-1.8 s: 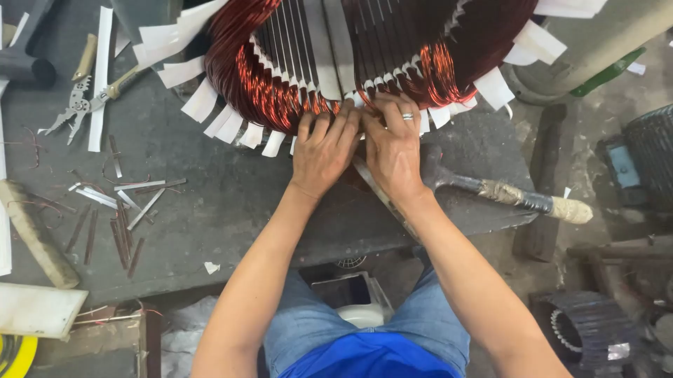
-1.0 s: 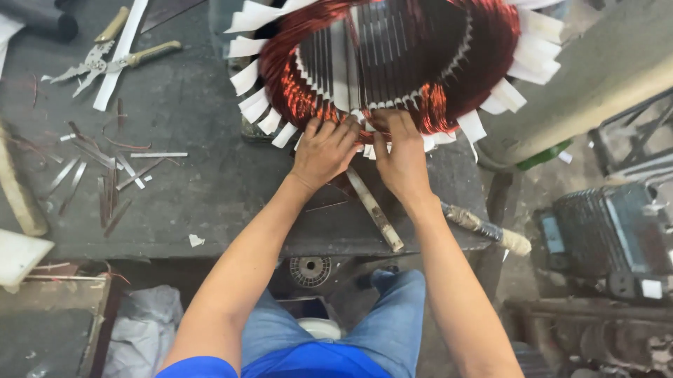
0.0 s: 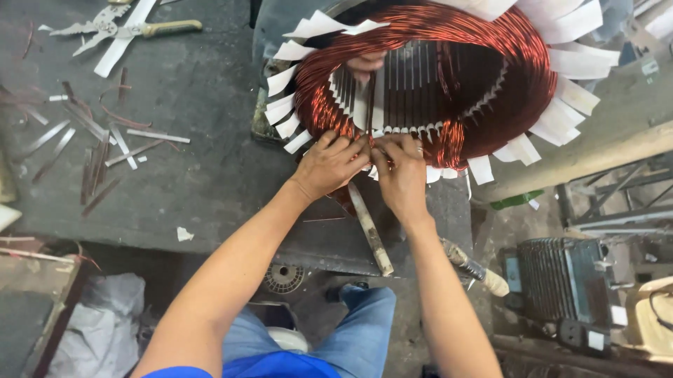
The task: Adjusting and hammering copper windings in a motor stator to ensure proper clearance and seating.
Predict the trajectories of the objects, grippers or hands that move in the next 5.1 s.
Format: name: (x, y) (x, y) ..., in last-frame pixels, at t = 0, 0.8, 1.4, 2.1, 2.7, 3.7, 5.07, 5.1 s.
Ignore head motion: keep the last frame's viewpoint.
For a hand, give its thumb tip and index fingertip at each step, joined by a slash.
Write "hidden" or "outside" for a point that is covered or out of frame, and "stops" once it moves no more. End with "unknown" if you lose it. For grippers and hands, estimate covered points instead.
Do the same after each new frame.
left hand: (368, 158)/(366, 151) (372, 159)/(365, 151) (358, 151)/(364, 141) (356, 140)/(348, 143) (365, 159)/(381, 145) stops
right hand: (375, 150)/(373, 144) (375, 150)/(375, 147) (374, 158)/(367, 153) (376, 178)/(372, 157) (376, 177)/(372, 157) (377, 174)/(370, 154) (384, 168)/(373, 164) (383, 168)/(373, 165)

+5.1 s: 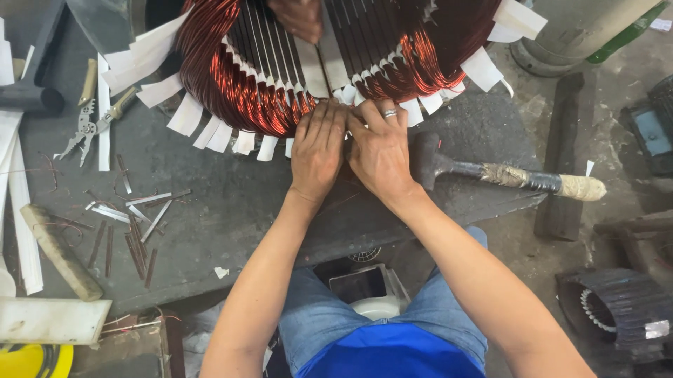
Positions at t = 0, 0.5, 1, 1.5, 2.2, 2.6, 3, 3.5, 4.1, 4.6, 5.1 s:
pair of long white guide strips: (325, 53) (325, 53) (325, 53) (325, 53) (314, 42) (347, 11) (381, 273) (189, 167) stops
left hand: (342, 125)/(344, 106) (343, 125)/(344, 106) (347, 127)/(343, 107) (334, 127)/(346, 108) (339, 127)/(342, 110) (337, 125)/(340, 109) (350, 122)/(349, 107) (336, 135)/(337, 117) (345, 125)/(343, 110) stops
right hand: (362, 127)/(349, 129) (361, 122)/(348, 123) (363, 124)/(347, 121) (361, 81)/(353, 60) (323, 76)/(326, 77) (349, 54)/(357, 49) (423, 249)/(424, 237) (264, 212)/(246, 181) (342, 126)/(341, 110) (343, 123)/(345, 106) (346, 123)/(345, 106)

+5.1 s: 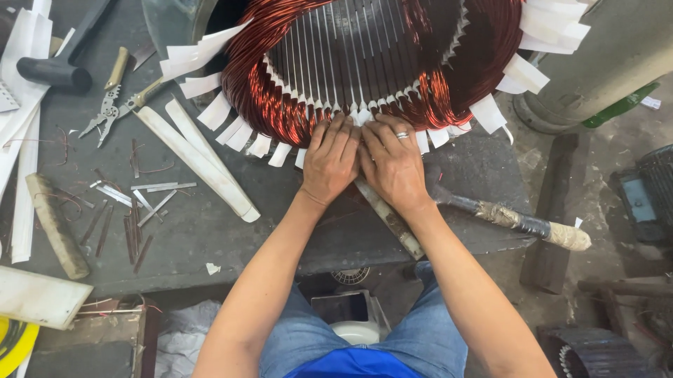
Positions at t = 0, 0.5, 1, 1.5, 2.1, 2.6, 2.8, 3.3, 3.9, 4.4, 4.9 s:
black mallet with taped handle: (492, 212) (492, 212) (492, 212) (492, 212) (492, 212) (492, 212) (492, 212) (492, 212) (492, 212) (487, 219) (393, 213)
left hand: (357, 141)/(359, 126) (356, 140)/(360, 126) (357, 140)/(359, 127) (358, 141)/(360, 128) (369, 144)/(360, 133) (365, 142)/(361, 134) (367, 143)/(362, 133) (388, 145)/(379, 128) (373, 132)/(373, 132) (362, 196)/(361, 180) (335, 200)/(332, 198)
right hand: (357, 141)/(360, 126) (357, 141)/(359, 126) (357, 141)/(359, 127) (359, 141)/(361, 129) (366, 138)/(363, 131) (366, 140)/(363, 137) (367, 142)/(364, 136) (402, 162)/(396, 148) (390, 136)/(395, 145) (489, 229)/(510, 210) (390, 215)/(388, 230)

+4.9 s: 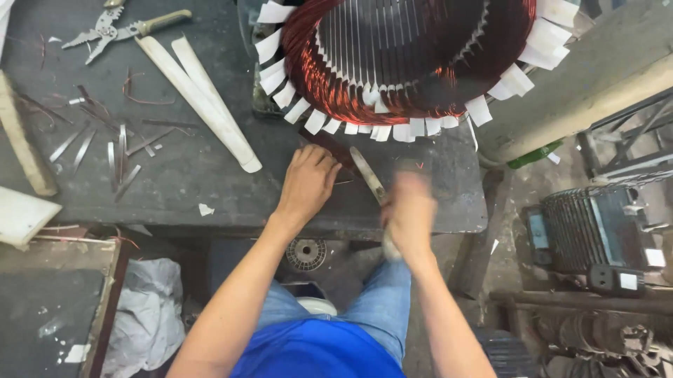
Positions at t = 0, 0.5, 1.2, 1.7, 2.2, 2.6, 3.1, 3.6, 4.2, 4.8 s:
black mallet with taped handle: (412, 168) (392, 148) (563, 197) (548, 145) (548, 150) (490, 112) (427, 157) (462, 128) (511, 145) (365, 149)
left hand: (339, 165)/(334, 165) (337, 161)/(333, 163) (334, 165)/(332, 165) (333, 164)/(332, 164) (335, 166)/(335, 164) (333, 164)/(330, 166) (334, 164)/(330, 164) (333, 163)/(331, 162) (333, 162)/(331, 160) (318, 148)/(317, 155)
right hand: (396, 179)/(389, 194) (396, 165)/(381, 192) (562, 265)/(507, 195) (465, 175)/(458, 187) (542, 194)/(481, 169) (501, 145)/(472, 182) (435, 173)/(441, 204) (470, 157)/(437, 179) (482, 178)/(442, 165) (361, 163)/(347, 181)

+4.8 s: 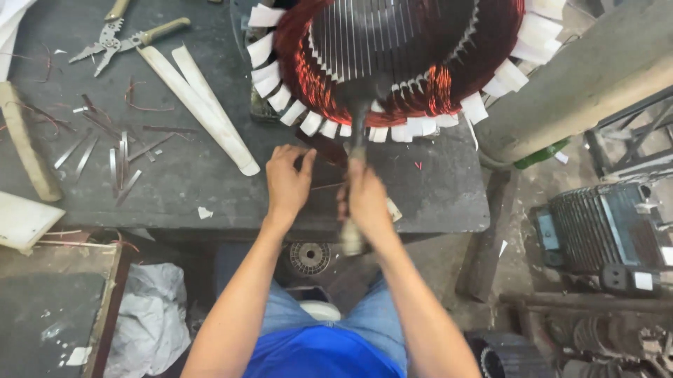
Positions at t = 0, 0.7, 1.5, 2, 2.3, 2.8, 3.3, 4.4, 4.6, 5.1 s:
black mallet with taped handle: (357, 147) (435, 149) (454, 174) stops
left hand: (312, 149)/(312, 155) (312, 152)/(312, 158) (373, 130)/(373, 105) (381, 133)/(371, 111) (383, 128)/(373, 112) (383, 131)/(376, 110) (381, 129)/(378, 110) (383, 130)/(372, 110) stops
right hand: (354, 161)/(342, 180) (441, 167)/(444, 183) (444, 170)/(448, 155) (443, 160)/(441, 165) (444, 161)/(442, 163) stops

